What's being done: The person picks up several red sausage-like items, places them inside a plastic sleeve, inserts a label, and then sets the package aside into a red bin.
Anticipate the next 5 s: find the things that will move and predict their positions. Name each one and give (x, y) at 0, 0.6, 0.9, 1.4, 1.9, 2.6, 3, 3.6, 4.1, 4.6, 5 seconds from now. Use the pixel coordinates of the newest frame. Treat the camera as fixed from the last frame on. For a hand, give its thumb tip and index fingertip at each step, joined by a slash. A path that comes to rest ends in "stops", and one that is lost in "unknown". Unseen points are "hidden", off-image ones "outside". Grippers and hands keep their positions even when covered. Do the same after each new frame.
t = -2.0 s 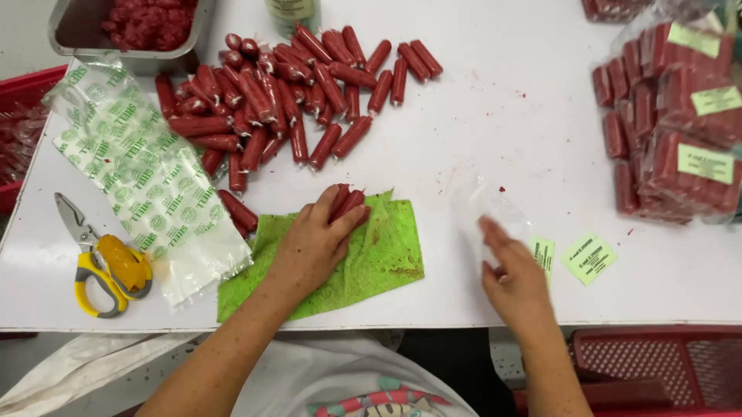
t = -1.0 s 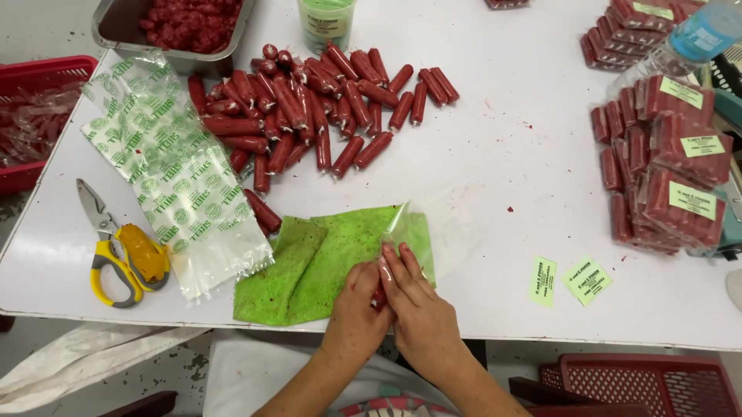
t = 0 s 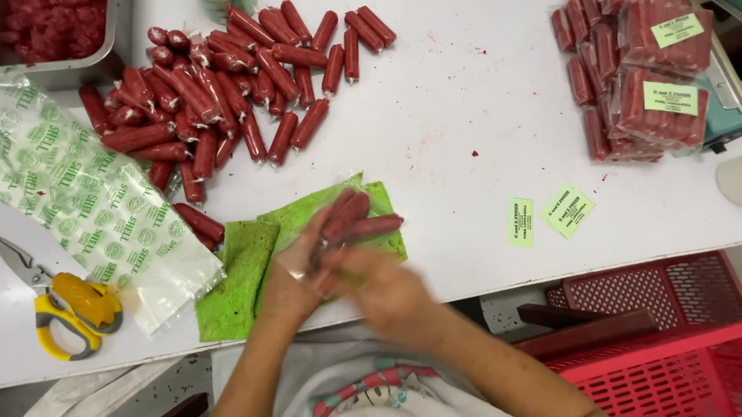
bunch of red sausages: (354, 222) (356, 227) (353, 217) (352, 222) (348, 231) (349, 232) (352, 228) (361, 209) (358, 212) (347, 204) (358, 212)
clear plastic sleeve: (336, 232) (339, 239) (336, 230) (341, 230) (338, 241) (338, 243) (341, 238) (353, 229) (357, 233) (347, 232) (356, 228)
red sausage: (282, 138) (282, 138) (282, 138) (282, 138) (287, 132) (294, 276) (348, 232) (364, 208) (360, 207) (348, 200) (359, 210)
left hand: (331, 235)/(326, 212) (349, 252)/(340, 240) (329, 254)/(323, 236) (341, 250)/(345, 225) (288, 171)/(295, 163) (283, 298)/(282, 277) (341, 254)/(350, 240) (336, 276)/(312, 280) (334, 289)/(326, 292) (313, 288)/(305, 286) (358, 248)/(343, 237)
right hand: (350, 291)/(326, 280) (372, 237)/(362, 217) (373, 222)/(374, 190) (375, 217)/(365, 198) (369, 220)/(356, 199) (372, 223)/(357, 194) (374, 218)/(358, 189) (385, 216)/(388, 150) (347, 247)/(339, 227) (343, 251)/(324, 233) (385, 295)/(372, 291)

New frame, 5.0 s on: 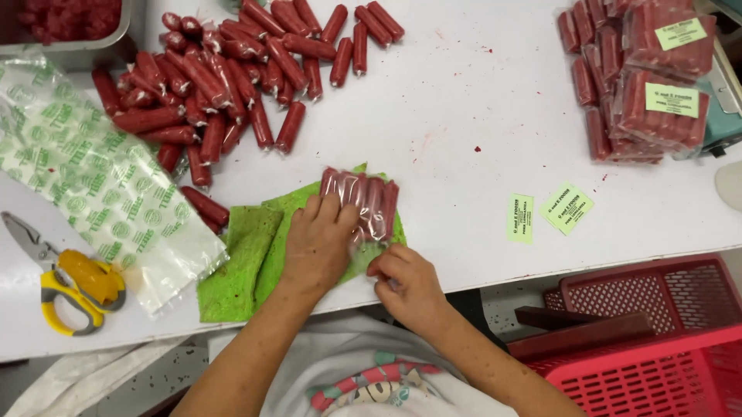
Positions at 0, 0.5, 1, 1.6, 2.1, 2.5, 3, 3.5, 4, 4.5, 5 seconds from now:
bunch of red sausages: (359, 202) (360, 209) (372, 213) (372, 213) (365, 210) (365, 207) (365, 207) (361, 211) (372, 216) (398, 233) (386, 255)
clear plastic sleeve: (357, 218) (346, 233) (351, 230) (351, 230) (351, 225) (349, 220) (342, 222) (339, 229) (356, 222) (392, 236) (381, 241)
red sausage: (361, 199) (367, 207) (372, 214) (372, 214) hidden hidden hidden hidden hidden hidden hidden
light green paper label: (521, 218) (521, 218) (526, 217) (276, 289) (352, 230) (362, 207) (359, 207) (354, 210) (384, 210) hidden hidden
left hand: (358, 236)/(344, 224) (305, 253)/(315, 243) (341, 280)/(346, 257) (277, 294)/(270, 299) (340, 237)/(347, 237) (326, 243)/(339, 226) (347, 238)/(340, 238) (279, 306)/(264, 278) (327, 278)/(322, 266) (358, 247)/(366, 235) (361, 261)/(314, 217)
right hand: (383, 282)/(370, 277) (344, 218)/(328, 191) (523, 232)/(523, 208) (401, 265)/(405, 208) (383, 226)/(366, 194) (383, 226)/(361, 202) (384, 226)/(361, 205) (371, 198)/(347, 184) (356, 185)/(354, 185) (405, 262)/(403, 205) (405, 232)/(414, 185)

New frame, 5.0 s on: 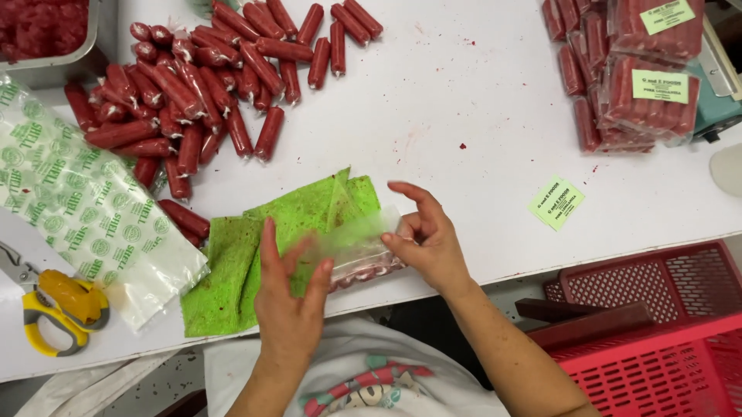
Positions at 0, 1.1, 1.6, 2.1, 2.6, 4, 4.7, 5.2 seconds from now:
bunch of red sausages: (365, 264) (387, 217) (685, 90) (672, 81) hidden (659, 106) stops
clear plastic sleeve: (359, 249) (387, 217) (686, 90) (672, 81) hidden (659, 106) stops
light green paper label: hidden (400, 231) (720, 75) (700, 59) hidden (698, 64) hidden hidden
handful of red sausages: hidden hidden hidden hidden hidden (330, 40) (327, 58) (297, 137)
red sausage: (364, 16) (364, 16) (364, 16) (364, 16) (364, 16) (364, 16) (369, 31) (370, 97)
left hand: (340, 271)/(288, 229) (324, 273)/(324, 242) (321, 266)/(322, 233) (324, 266)/(327, 238) (173, 270)/(157, 253) (418, 215)/(399, 188) (361, 65)/(351, 40) (330, 164)/(320, 128)
right hand: (385, 238)/(392, 189) (416, 225)/(447, 176) (736, 71)/outside (629, 120)/(688, 67) (533, 148)/(536, 127) (409, 233)/(417, 188) (415, 249)/(410, 229) (423, 236)/(417, 224)

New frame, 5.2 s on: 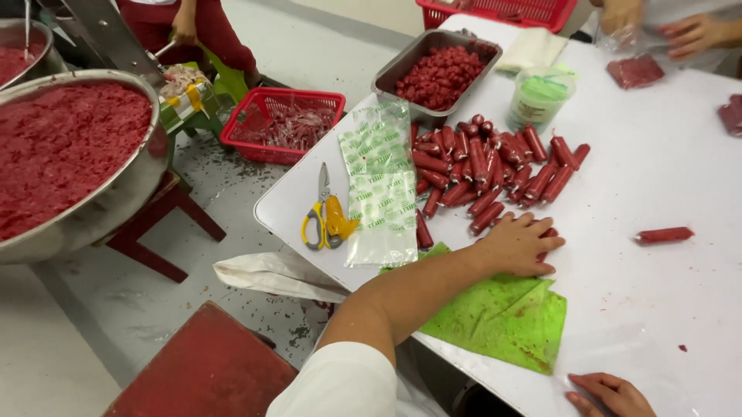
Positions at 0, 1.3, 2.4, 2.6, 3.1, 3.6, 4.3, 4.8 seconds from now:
clear plastic sleeve: (614, 361) (614, 361) (614, 361) (614, 361) (640, 373) (634, 371) (624, 364) (629, 366)
handful of red sausages: (543, 235) (533, 253) hidden hidden hidden hidden hidden hidden
red sausage: hidden hidden (521, 243) (517, 241) (499, 291) (500, 295) (501, 299) (494, 303)
red sausage: hidden (565, 258) (565, 258) (565, 258) (565, 258) (559, 253) (492, 286) (485, 290)
red sausage: hidden hidden (528, 224) (528, 224) (528, 224) (528, 224) (528, 224) (521, 245)
left hand: (555, 269)/(562, 241) (490, 300)/(486, 275) (530, 319)/(512, 307) (498, 236)/(509, 229) (504, 276)/(498, 271) (555, 257)/(563, 241) (521, 338)/(523, 318) (519, 250)/(519, 248)
right hand: (571, 395)/(570, 381) (589, 382)/(595, 383) (575, 398)/(583, 378) outside/(589, 388) outside/(595, 389) outside/(594, 396) (604, 410)/(602, 402) outside/(598, 403)

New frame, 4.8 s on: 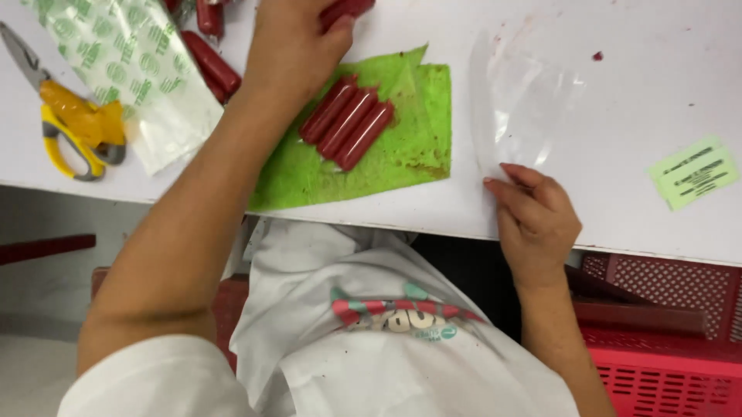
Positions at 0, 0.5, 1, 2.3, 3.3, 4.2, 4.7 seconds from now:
clear plastic sleeve: (527, 110) (514, 119) (616, 123) (397, 141) (389, 131) (339, 135) (349, 131)
red sausage: (365, 136) (353, 146) (319, 103) (369, 195) (406, 158) (371, 167) (382, 164)
red sausage: (347, 123) (334, 124) (293, 91) (353, 187) hidden hidden hidden
red sausage: (328, 110) (323, 106) (277, 72) hidden hidden hidden hidden
red sausage: (344, 10) (332, 125) (301, 73) (365, 173) hidden hidden hidden
left hand: (344, 21)/(344, 17) (351, 170)/(355, 123) (312, 120)/(296, 43) (402, 207)/(365, 138) (368, 161)/(398, 87) (364, 160)/(368, 108) (362, 168)/(355, 147)
right hand: (511, 192)/(491, 182) (495, 199)/(482, 186) (579, 182)/(620, 105) (395, 205)/(369, 170) (440, 169)/(434, 135) (415, 127)/(399, 105) (397, 131)/(381, 86)

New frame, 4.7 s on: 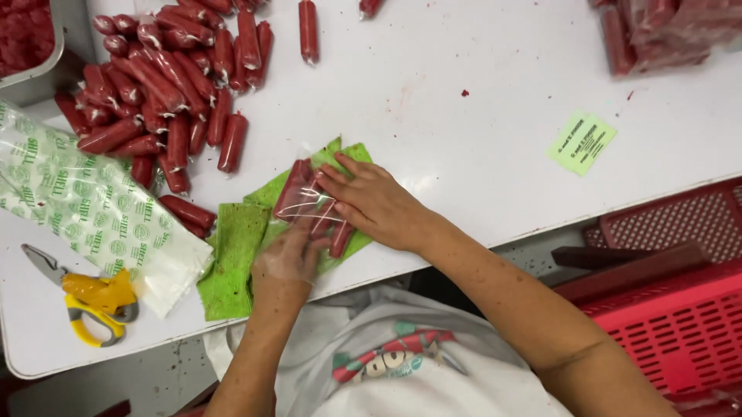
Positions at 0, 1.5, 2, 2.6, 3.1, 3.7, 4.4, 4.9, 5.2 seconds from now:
clear plastic sleeve: (307, 218) (291, 231) (310, 214) (328, 200) (325, 211) (313, 220) (322, 210) (318, 203) (329, 205)
red sausage: (343, 232) (330, 236) (342, 224) (359, 200) (355, 187) (343, 201) (350, 186) (347, 182) (364, 194)
red sausage: hidden (240, 311) (317, 211) (329, 185) (320, 189) (306, 197) (312, 186) (313, 182) (333, 186)
left hand: (329, 241)/(317, 227) (251, 323)/(229, 304) (318, 243)/(305, 216) (323, 225)/(316, 223) (323, 267)/(312, 267) (328, 253)/(318, 228) (355, 208)/(340, 208) (346, 218)/(330, 208) (306, 232)/(306, 225)
right hand: (338, 206)/(314, 178) (319, 184)/(293, 147) (326, 159)/(292, 126) (304, 149)/(279, 112) (317, 237)/(293, 223) (374, 252)/(364, 247) (371, 248)/(369, 251) (355, 256)/(356, 254) (331, 236)/(308, 226)

